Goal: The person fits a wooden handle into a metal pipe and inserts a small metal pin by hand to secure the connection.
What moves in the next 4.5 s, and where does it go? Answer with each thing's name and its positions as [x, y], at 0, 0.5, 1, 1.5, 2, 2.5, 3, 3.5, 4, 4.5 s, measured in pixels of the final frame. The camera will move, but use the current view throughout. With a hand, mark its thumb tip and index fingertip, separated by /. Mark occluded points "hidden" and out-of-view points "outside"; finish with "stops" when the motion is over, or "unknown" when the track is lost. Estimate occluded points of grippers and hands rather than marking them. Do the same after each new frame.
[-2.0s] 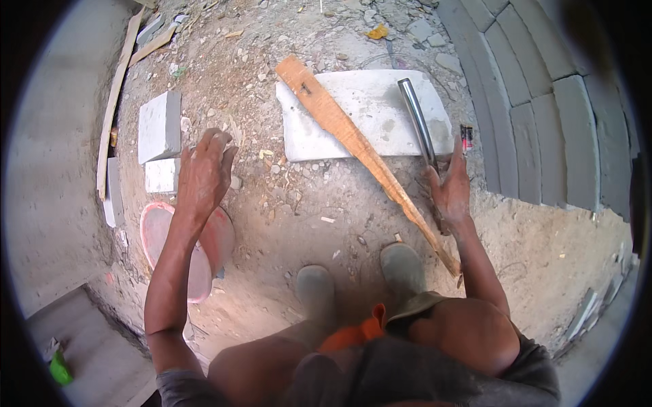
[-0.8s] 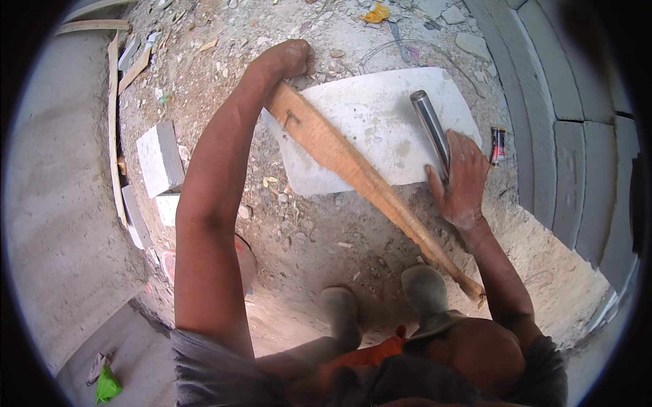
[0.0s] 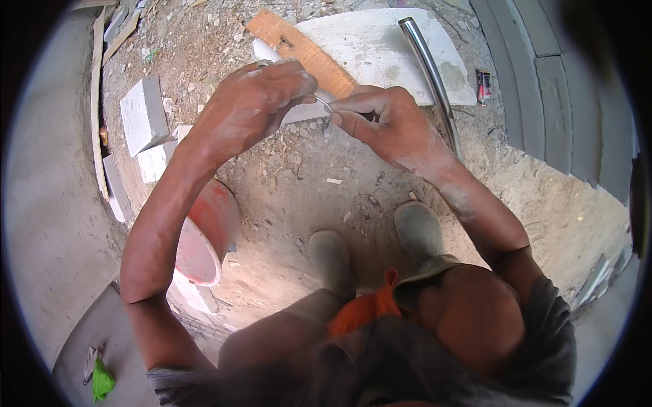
shiny metal pipe: [437, 88] [437, 88] [437, 88] [446, 98] [442, 92] [408, 113] [422, 104] [415, 110] [408, 112] [415, 105]
small metal nail: [324, 103] [298, 125] [320, 65] [326, 67] [324, 61] stops
left hand: [298, 100]/[301, 90] [305, 136]/[298, 126] [307, 75]/[303, 68] [311, 70]/[305, 72] [313, 68]/[307, 73] [315, 69]/[313, 76] [317, 63]/[316, 73] [314, 63]/[315, 74] stops
right hand: [334, 121]/[329, 113] [305, 123]/[306, 123] [453, 103]/[465, 94] [438, 128]/[445, 131] [459, 133]/[462, 99] [424, 140]/[419, 102] [437, 140]/[439, 99] [428, 142]/[426, 103] stops

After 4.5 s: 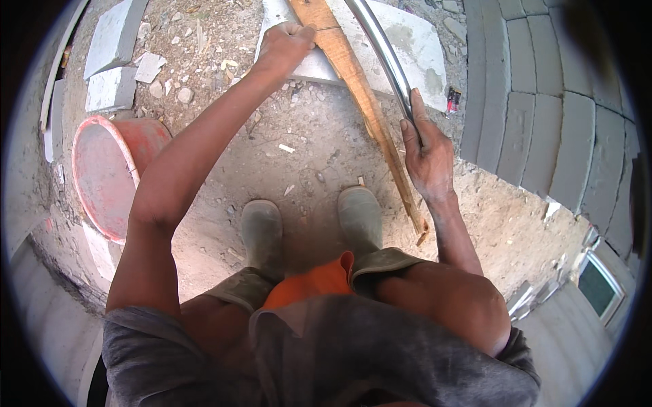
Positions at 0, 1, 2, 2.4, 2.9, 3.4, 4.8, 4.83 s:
shiny metal pipe: [403, 90] [382, 93] [400, 107] [392, 102] [408, 106] [428, 101] [421, 57] [421, 57]
small metal nail: [326, 28] hidden [329, 30] [325, 33] [320, 34] [233, 42] hidden hidden
left hand: [317, 30]/[308, 41] [300, 22]/[307, 34] [318, 19]/[307, 37] [314, 21]/[307, 36] [311, 25]/[304, 35] [225, 35]/[216, 42] [245, 13]/[232, 3] [245, 12]/[231, 3]
right hand: [403, 125]/[413, 92] [388, 121]/[390, 84] [399, 133]/[410, 105] [397, 133]/[404, 98] [405, 133]/[415, 106] [430, 130]/[440, 110] [427, 84]/[446, 66] [427, 84]/[446, 66]

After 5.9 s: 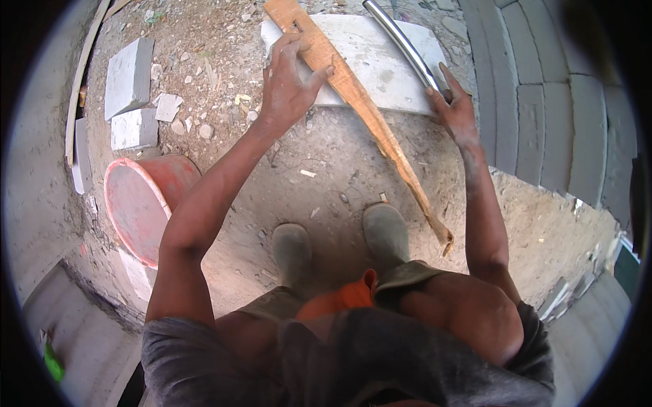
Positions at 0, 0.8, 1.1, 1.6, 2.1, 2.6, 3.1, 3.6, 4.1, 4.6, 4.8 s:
shiny metal pipe: [429, 79] [428, 81] [428, 81] [428, 82] [428, 84] [429, 82] [427, 81] [429, 82] [422, 108] [409, 113] [408, 111]
left hand: [328, 69]/[308, 40] [302, 64]/[328, 54] [325, 81]/[331, 55] [337, 69]/[334, 56] [336, 54]/[330, 45] [316, 95]/[318, 64] [316, 95]/[324, 65] [320, 94]/[322, 61] [322, 93]/[320, 60] stops
right hand: [427, 87]/[439, 67] [424, 88]/[442, 66] [423, 88]/[439, 68] [422, 88]/[440, 68] [422, 89]/[439, 69] [422, 89]/[439, 68] [423, 89]/[436, 67] [423, 88]/[434, 67] [430, 133]/[431, 102] [417, 142]/[418, 112] [419, 140]/[415, 109]

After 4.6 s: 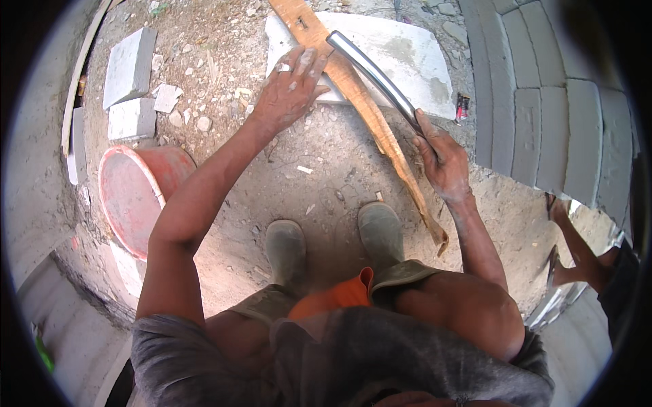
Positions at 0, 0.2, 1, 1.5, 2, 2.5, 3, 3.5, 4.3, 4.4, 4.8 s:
shiny metal pipe: [409, 112] [407, 111] [413, 105] [400, 114] [419, 104] [407, 114] [434, 91] [431, 90] [432, 102] [423, 107] [412, 103]
left hand: [324, 89]/[323, 57] [327, 88]/[323, 57] [327, 87]/[322, 57] [318, 85]/[311, 59] [325, 88]/[321, 58] [314, 81]/[320, 58] [324, 52]/[304, 54] [316, 46]/[302, 55] [320, 47]/[309, 55] stops
right hand: [415, 141]/[417, 111] [417, 140]/[415, 109] [420, 139]/[420, 105] [413, 147]/[407, 114] [425, 140]/[429, 104] [416, 144]/[420, 108] [427, 100]/[439, 82] [424, 99]/[439, 83] [428, 120]/[435, 91] [425, 129]/[430, 100] [416, 133]/[420, 100]

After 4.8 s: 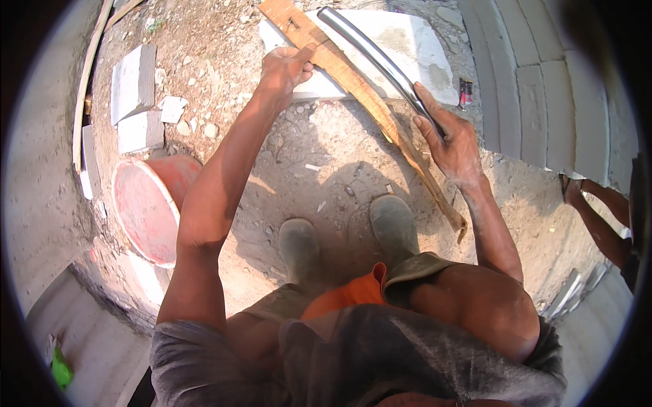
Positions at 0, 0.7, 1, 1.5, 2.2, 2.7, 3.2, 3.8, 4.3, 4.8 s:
shiny metal pipe: [410, 92] [400, 97] [398, 95] [408, 95] [422, 64] [425, 65] [420, 66] [425, 56] [429, 62] [435, 71]
small metal nail: [322, 43] [321, 44] [319, 45] [313, 48] [323, 44] [328, 45] [316, 47] [132, 188] hidden hidden
left hand: [315, 47]/[302, 55] [317, 49]/[304, 57] [315, 49]/[304, 56] [302, 45]/[301, 55] [317, 47]/[307, 64] [321, 51]/[305, 49] [310, 50]/[298, 52] [126, 189]/[121, 196] [228, 112]/[227, 95] [390, 150]/[413, 142]
right hand: [417, 121]/[417, 87] [412, 129]/[406, 95] [409, 131]/[406, 94] [412, 121]/[419, 84] [424, 81]/[442, 54] stops

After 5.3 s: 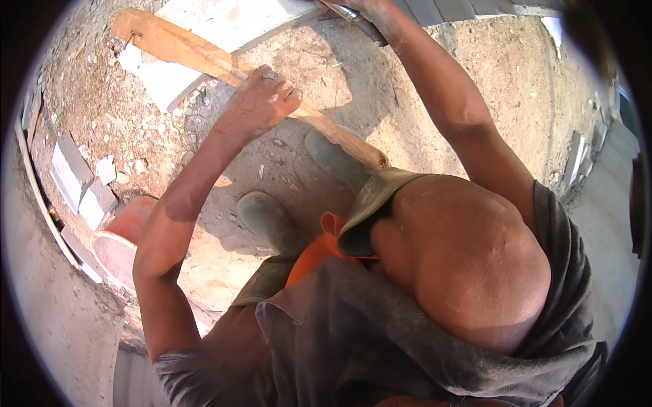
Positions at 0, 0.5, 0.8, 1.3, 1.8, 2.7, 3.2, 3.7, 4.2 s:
tapered wooden plank: [237, 73] [174, 83] [142, 87] [136, 54] [136, 54] [133, 91] [200, 61] [221, 31] [242, 22]
shiny metal pipe: [336, 9] outside outside outside outside outside outside outside outside
small metal nail: hidden hidden hidden hidden hidden [141, 53] [189, 17] hidden hidden
left hand: [274, 103]/[290, 96] [142, 67]/[162, 45] [126, 79]/[144, 55] [326, 35]/[327, 36] [324, 36]/[326, 36] [132, 65]/[132, 69] [201, 30]/[194, 38] [264, 29]/[254, 33] [303, 39]/[296, 35]

